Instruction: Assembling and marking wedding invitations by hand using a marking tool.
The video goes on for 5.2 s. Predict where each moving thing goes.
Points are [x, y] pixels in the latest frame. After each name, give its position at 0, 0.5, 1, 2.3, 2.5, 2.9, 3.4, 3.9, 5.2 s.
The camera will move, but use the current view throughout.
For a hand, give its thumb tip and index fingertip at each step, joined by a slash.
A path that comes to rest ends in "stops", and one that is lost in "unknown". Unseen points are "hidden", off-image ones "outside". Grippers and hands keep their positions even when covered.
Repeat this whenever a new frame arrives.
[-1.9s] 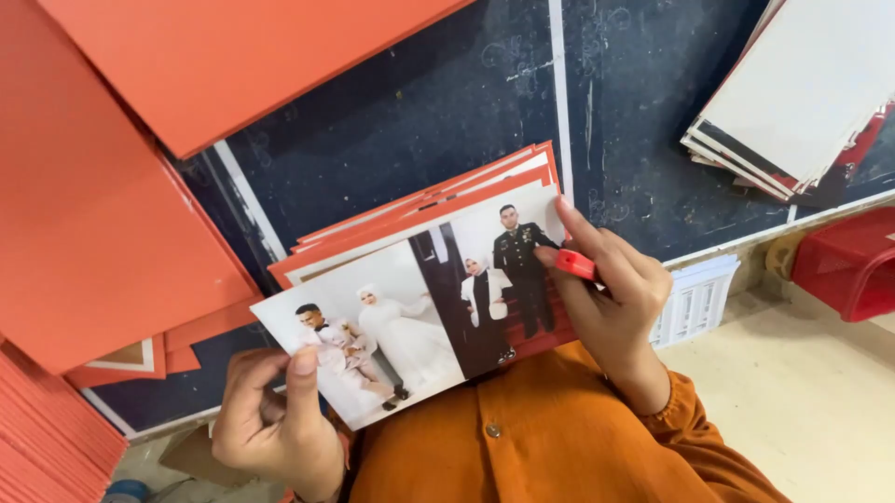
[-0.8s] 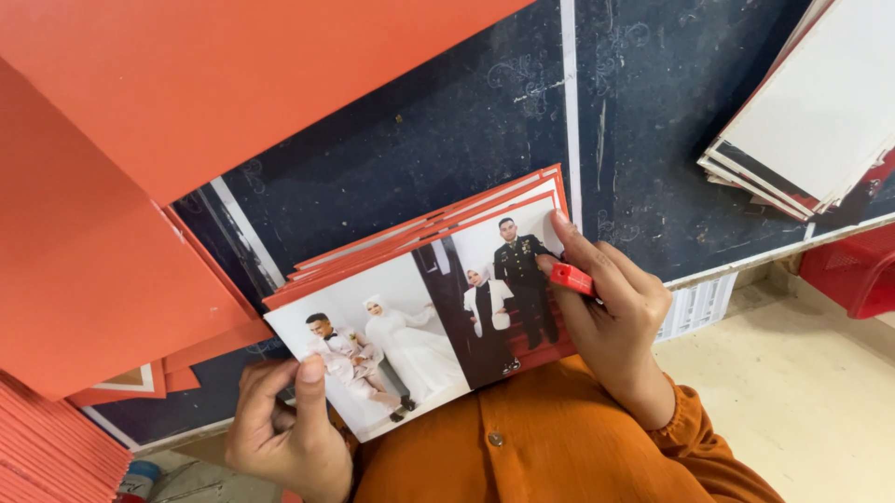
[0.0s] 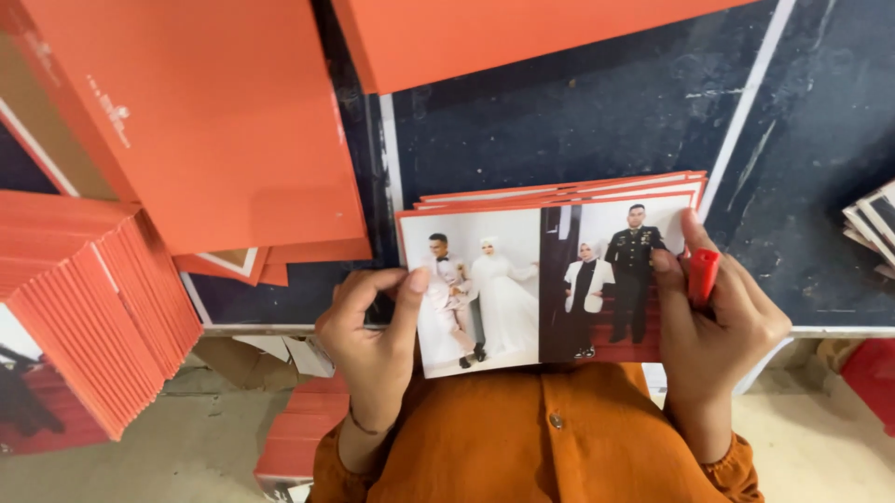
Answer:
red marking tool: [702, 277] [694, 276] [673, 268] [716, 286] [709, 285] [659, 296] [638, 212] [638, 254] [596, 297]
gatefold wedding invitation with photos: [543, 285] [542, 289] [556, 293] [543, 296] [541, 298] [540, 309] [533, 295] [531, 313] [535, 324]
left hand: [420, 272]/[414, 286] [417, 271]/[411, 282] [420, 265]/[406, 279] [420, 262]/[404, 282] [422, 263]/[404, 286] [438, 304]/[391, 294] [418, 279]/[391, 287] [463, 350]/[432, 306] [540, 370]/[529, 324]
right hand: [673, 246]/[683, 292] [662, 247]/[690, 221] [662, 247]/[689, 216] [639, 307]/[663, 330] [638, 305]/[677, 336] [663, 297]/[685, 263] [683, 224]/[649, 196] [660, 268]/[654, 247] [533, 335]/[617, 292]

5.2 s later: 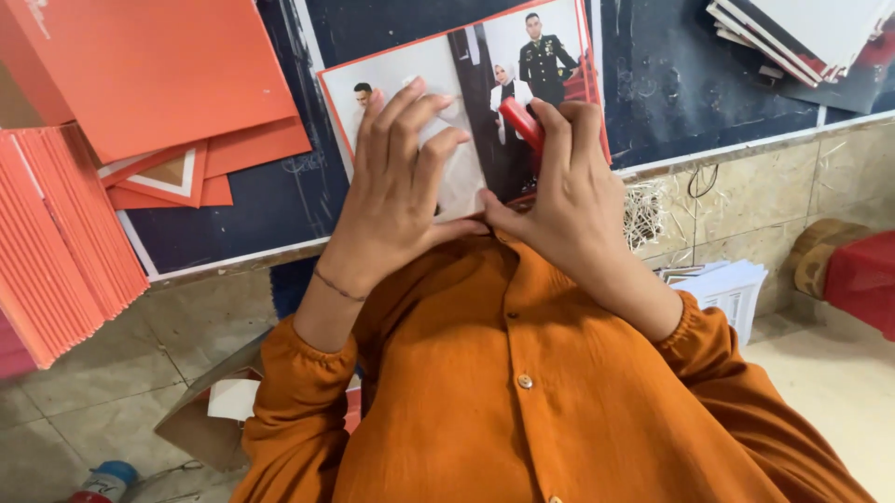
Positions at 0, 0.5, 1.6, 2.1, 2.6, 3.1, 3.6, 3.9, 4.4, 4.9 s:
red marking tool: [523, 123] [877, 144] [493, 175] [780, 93] [530, 177] outside [800, 63] [872, 136] hidden hidden
gatefold wedding invitation with photos: [464, 126] [496, 120] [463, 119] [491, 109] [474, 120] [459, 31] stops
orange cover board with brown center: hidden hidden hidden hidden hidden [487, 85] [484, 129] [448, 117] stops
left hand: [496, 220]/[462, 137] [509, 214]/[490, 176] [359, 227]/[317, 201] [424, 147]/[402, 142] outside [366, 56]/[362, 17] [456, 98]/[456, 43] [613, 138]/[629, 83] [675, 49]/outside outside
right hand: [482, 193]/[538, 106] [864, 93]/[863, 73] [526, 197]/[503, 194] [804, 105]/[731, 89] [523, 190]/[520, 168] [715, 1]/outside outside outside unknown

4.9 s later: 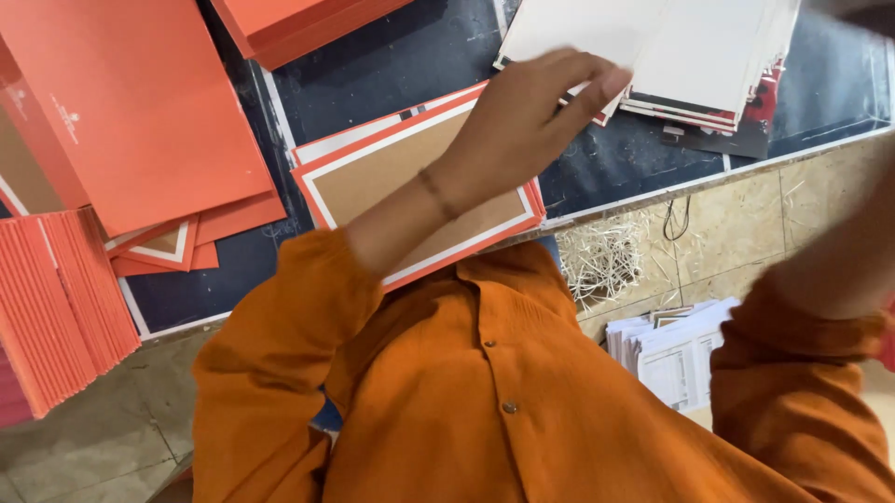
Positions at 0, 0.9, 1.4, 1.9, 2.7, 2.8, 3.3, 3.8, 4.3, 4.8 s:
red marking tool: hidden [439, 298] [757, 150] [717, 244] [431, 303] [434, 303] [764, 177] [708, 252] [475, 175] [696, 213]
gatefold wedding invitation with photos: hidden [514, 112] [395, 207] [213, 162] [430, 142] [441, 140] [315, 171] [268, 299] [321, 305] [440, 264]
bunch of folded white invitations: [573, 35] [581, 46] [585, 53] stops
left hand: [607, 79]/[613, 81] [342, 252]/[428, 257] [326, 242]/[303, 211] [157, 218]/[80, 188] [393, 188]/[396, 217] [405, 188]/[406, 211] [245, 217]/[216, 250] [101, 305]/[127, 229] [419, 146]/[437, 116] [391, 232]/[407, 221]

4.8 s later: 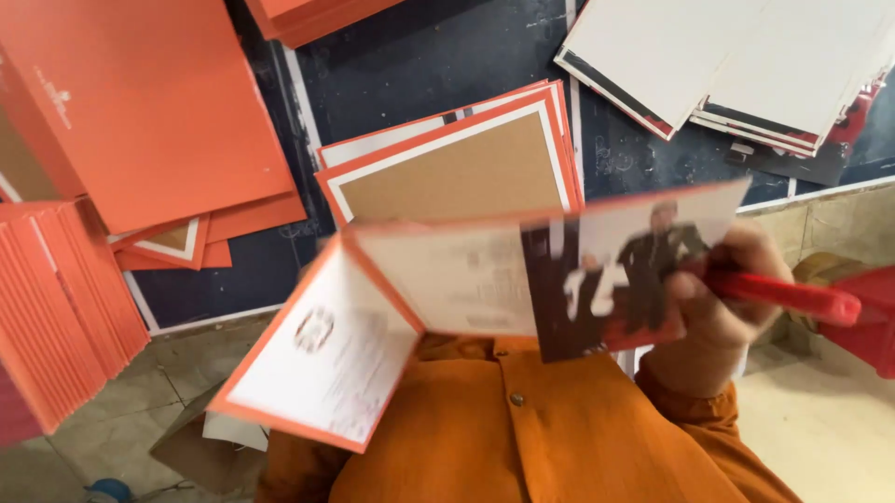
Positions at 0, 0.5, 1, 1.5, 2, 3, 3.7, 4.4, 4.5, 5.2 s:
red marking tool: [780, 293] [632, 224] [577, 204] [578, 199] [586, 188] [568, 182] [563, 173] [638, 181] [639, 193] [617, 194]
gatefold wedding invitation with photos: [468, 286] [476, 227] [460, 217] [460, 213] [464, 210] [460, 204] [463, 207] [454, 206] stops
left hand: [413, 235]/[430, 221] [366, 264]/[338, 269] [357, 259]/[341, 272] [356, 251]/[340, 261] [357, 238]/[348, 247] [352, 221]/[347, 238] [368, 217]/[350, 231] [357, 208]/[341, 229] stops
right hand: [675, 277]/[704, 244] [588, 192]/[618, 137] [554, 177]/[560, 134] [556, 175]/[559, 133] [559, 173]/[564, 133] [561, 164]/[556, 123] [559, 165]/[556, 124] [570, 201]/[570, 176] [570, 211]/[571, 187] [560, 230]/[579, 236]

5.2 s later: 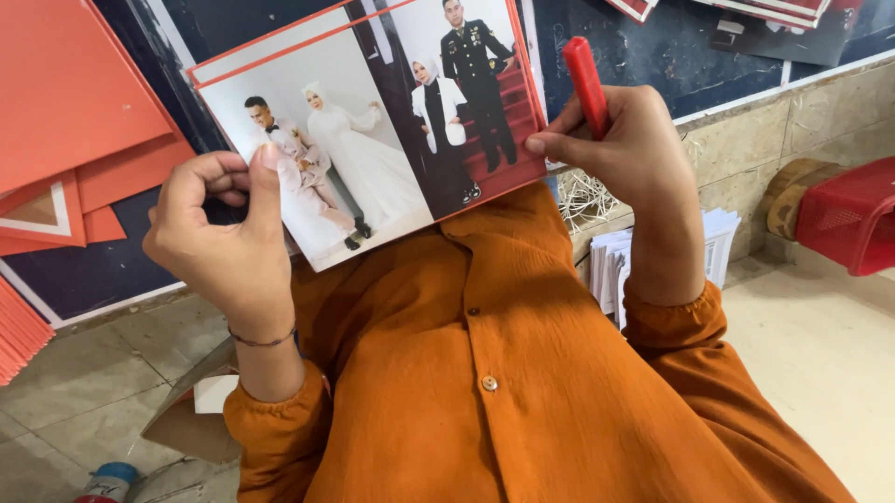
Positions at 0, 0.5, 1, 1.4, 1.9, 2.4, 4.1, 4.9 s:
red marking tool: [589, 91] [548, 135] [514, 148] [416, 30] [465, 94] [517, 162] [500, 165] [439, 177]
gatefold wedding invitation with photos: [387, 126] [394, 128] [400, 123] [391, 128] [409, 129] [399, 137] [406, 125] [390, 118]
left hand: [266, 140]/[247, 172] [282, 154]/[243, 177] [280, 156]/[250, 172] [301, 147]/[235, 186] [202, 262]/[209, 273] [430, 254]/[279, 161] [310, 232]/[286, 223] outside
right hand: [525, 146]/[547, 150] [533, 127]/[505, 106] [534, 136]/[507, 116] [449, 39]/[402, 24] [250, 112]/[176, 112] [524, 176]/[541, 179] [504, 202]/[492, 163] [442, 201]/[429, 171]

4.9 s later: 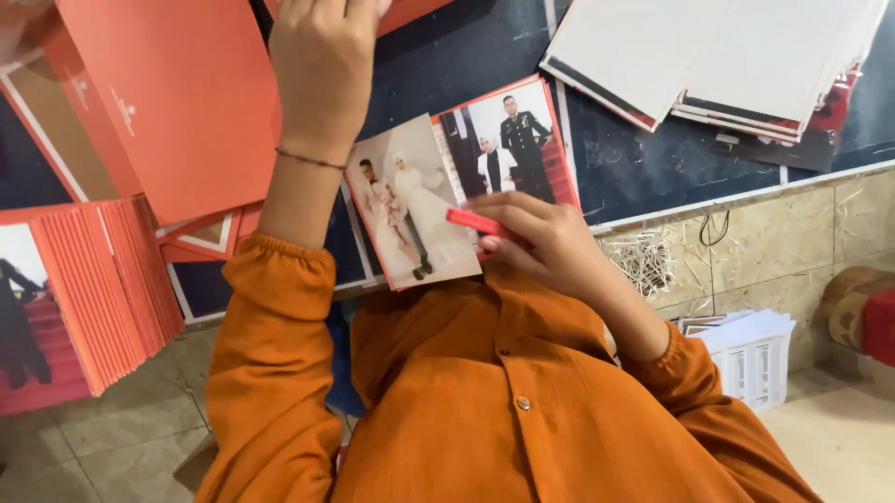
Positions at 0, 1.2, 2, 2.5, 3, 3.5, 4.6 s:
red marking tool: [485, 225] [547, 274] [531, 206] [547, 206] [833, 234] [814, 274] [603, 232]
gatefold wedding invitation with photos: hidden [579, 63] [608, 70] [601, 164] [361, 139] [231, 98] [345, 308]
left hand: outside [501, 169]/[517, 138] [511, 205]/[536, 192] [482, 262]/[504, 223] [256, 172]/[253, 206] [96, 340]/[149, 239] [459, 227]/[501, 177]
right hand: [485, 241]/[478, 222] [539, 224]/[551, 201] [529, 199]/[539, 198] [484, 259]/[511, 248] [834, 190]/[848, 204] [763, 270]/[778, 278] [531, 232]/[547, 220]

